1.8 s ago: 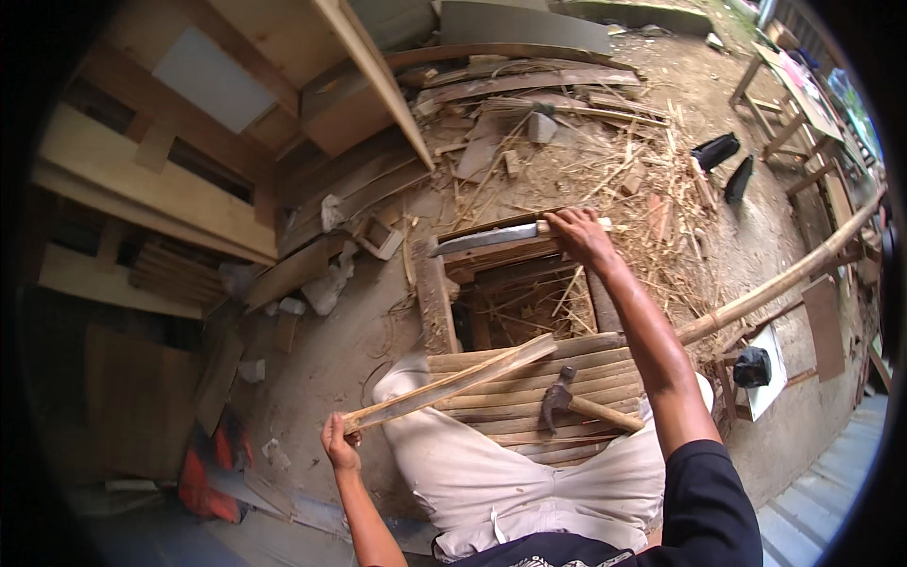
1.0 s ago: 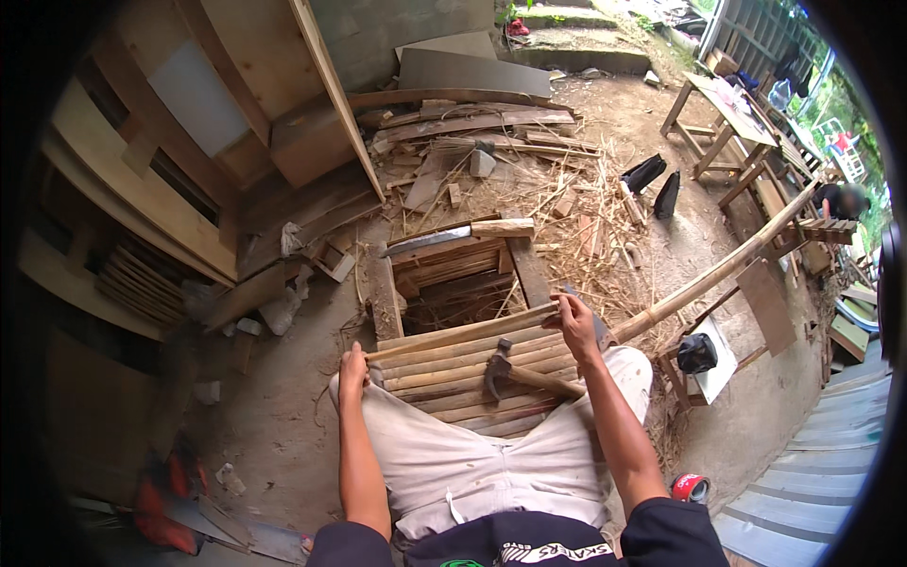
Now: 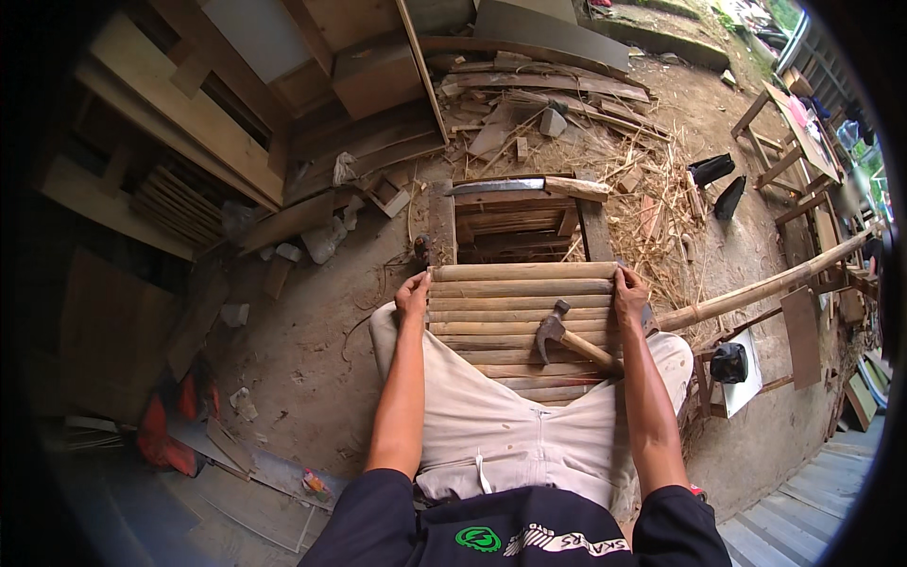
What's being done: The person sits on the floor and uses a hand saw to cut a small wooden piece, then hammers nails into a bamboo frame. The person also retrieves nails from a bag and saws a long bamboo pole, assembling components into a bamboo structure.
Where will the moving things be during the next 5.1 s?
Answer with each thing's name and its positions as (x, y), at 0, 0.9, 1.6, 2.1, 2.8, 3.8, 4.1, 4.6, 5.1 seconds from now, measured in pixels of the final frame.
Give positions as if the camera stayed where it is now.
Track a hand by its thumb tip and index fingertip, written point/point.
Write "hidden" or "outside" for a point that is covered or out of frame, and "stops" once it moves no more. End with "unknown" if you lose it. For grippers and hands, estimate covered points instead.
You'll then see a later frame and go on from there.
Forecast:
split bamboo slat: (524, 271) (522, 271) (530, 269) (520, 269) (543, 267) stops
left hand: (427, 274)/(426, 272) (424, 277)/(420, 277) (431, 275)/(415, 261) (425, 280)/(420, 261) (547, 277)/(552, 270) (716, 346)/(717, 351) (725, 356)/(723, 362) (730, 355)/(726, 361) (733, 352)/(729, 360)
right hand: (618, 268)/(617, 264) (612, 273)/(614, 273) (608, 277)/(624, 260) (601, 281)/(609, 265) (672, 307)/(674, 311) (703, 397)/(701, 398) (705, 378)/(706, 378) (708, 373)/(715, 369) (708, 375)/(716, 372)

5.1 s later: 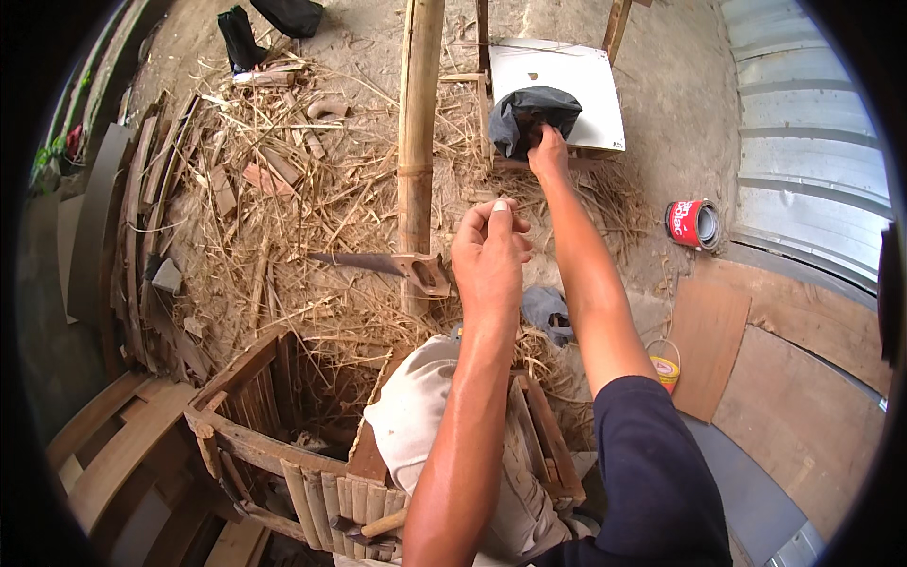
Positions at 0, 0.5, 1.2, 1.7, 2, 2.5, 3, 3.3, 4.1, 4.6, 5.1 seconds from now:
right hand: (536, 146)/(538, 127) (531, 146)/(534, 125) (538, 122)/(539, 123) (544, 119)/(539, 118) (548, 125)/(542, 121) (534, 129)/(544, 123) (544, 125)/(549, 124) (533, 137)/(541, 125) (537, 135)/(534, 122) (535, 122)/(538, 119) (558, 143)/(549, 139)

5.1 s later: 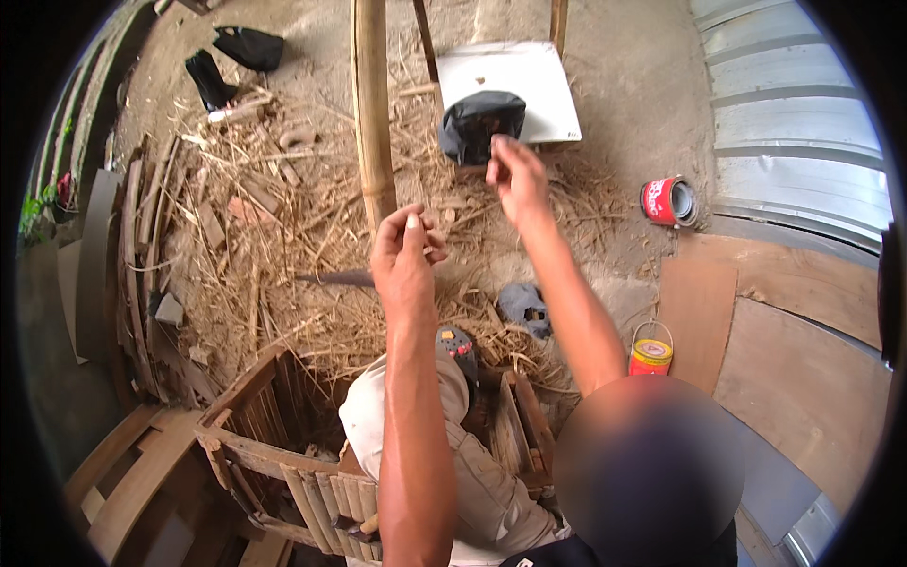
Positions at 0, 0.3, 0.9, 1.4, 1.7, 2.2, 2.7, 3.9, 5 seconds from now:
claw hammer with wooden handle: (364, 527) (364, 527) (364, 527) (370, 506) (345, 494) (334, 484) (311, 516) (300, 486) (302, 482)
small metal nail: (496, 139) (470, 285) (350, 526) (274, 474) (267, 445) (290, 439) stops
left hand: (420, 214)/(425, 203) (466, 309)/(462, 292) (349, 533)/(343, 530) (273, 476)/(274, 469) (268, 450)/(266, 441) (291, 441)/(288, 434) (294, 440)/(290, 437) stops
right hand: (502, 144)/(494, 141) (482, 283)/(468, 275) (356, 528)/(350, 521) (390, 495)/(382, 481) (359, 487)/(384, 476) (346, 473)/(371, 469) (318, 499)/(340, 494) (318, 474)/(326, 462) (325, 471)/(329, 459)

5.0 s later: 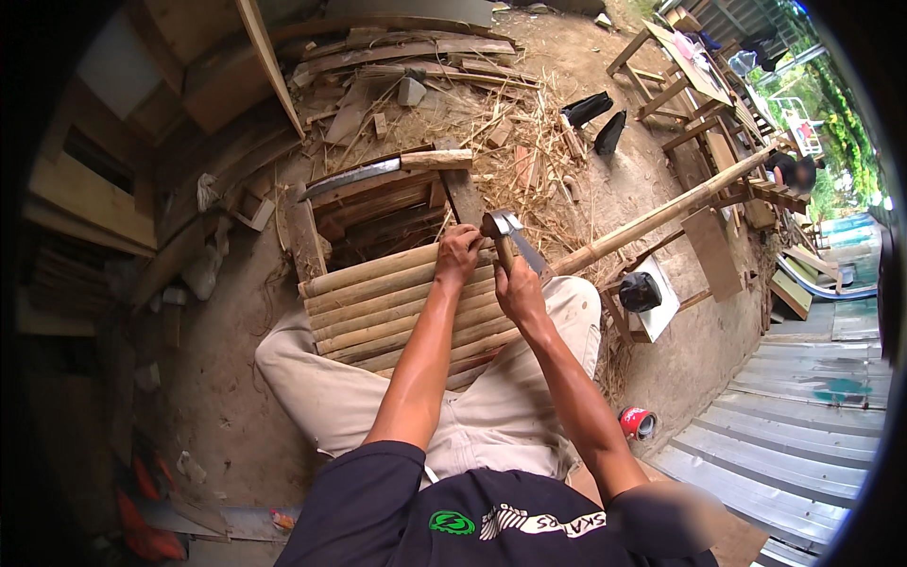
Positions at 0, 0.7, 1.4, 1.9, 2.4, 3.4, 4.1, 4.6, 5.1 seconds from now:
left hand: (480, 241)/(481, 235) (468, 240)/(460, 225) (465, 240)/(436, 244) (468, 242)/(441, 248) (470, 241)/(444, 248) (470, 247)/(443, 255) (469, 242)/(440, 249) stops

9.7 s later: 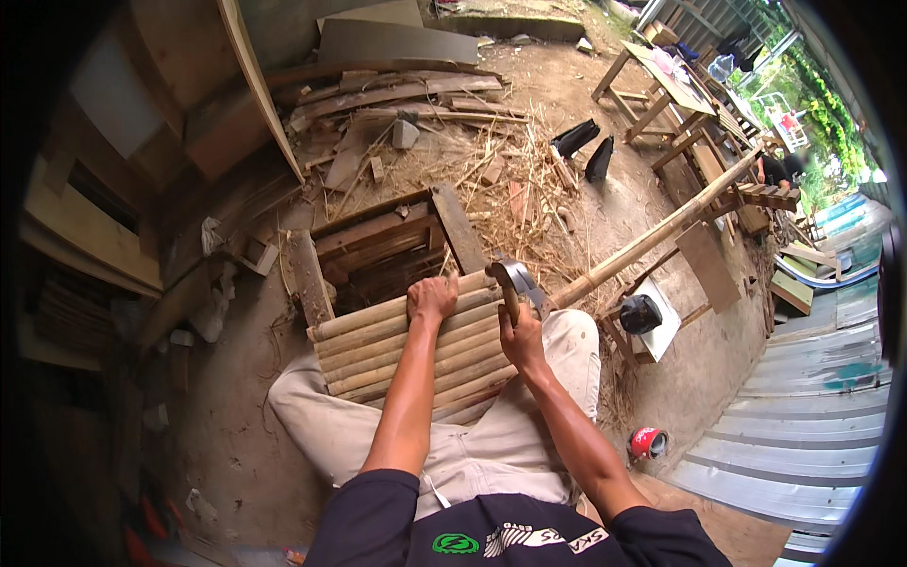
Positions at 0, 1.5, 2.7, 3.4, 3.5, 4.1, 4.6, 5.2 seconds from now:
claw hammer with wooden handle: (510, 298) (504, 303) (500, 291) (504, 296) (505, 301) (495, 284) (493, 294) (501, 287)
right hand: (500, 310)/(508, 312) (495, 315)/(506, 315) (495, 298)/(499, 311) (502, 303)/(503, 321) (503, 303)/(502, 321) (496, 295)/(498, 309) (490, 303)/(494, 320) (498, 290)/(501, 307)

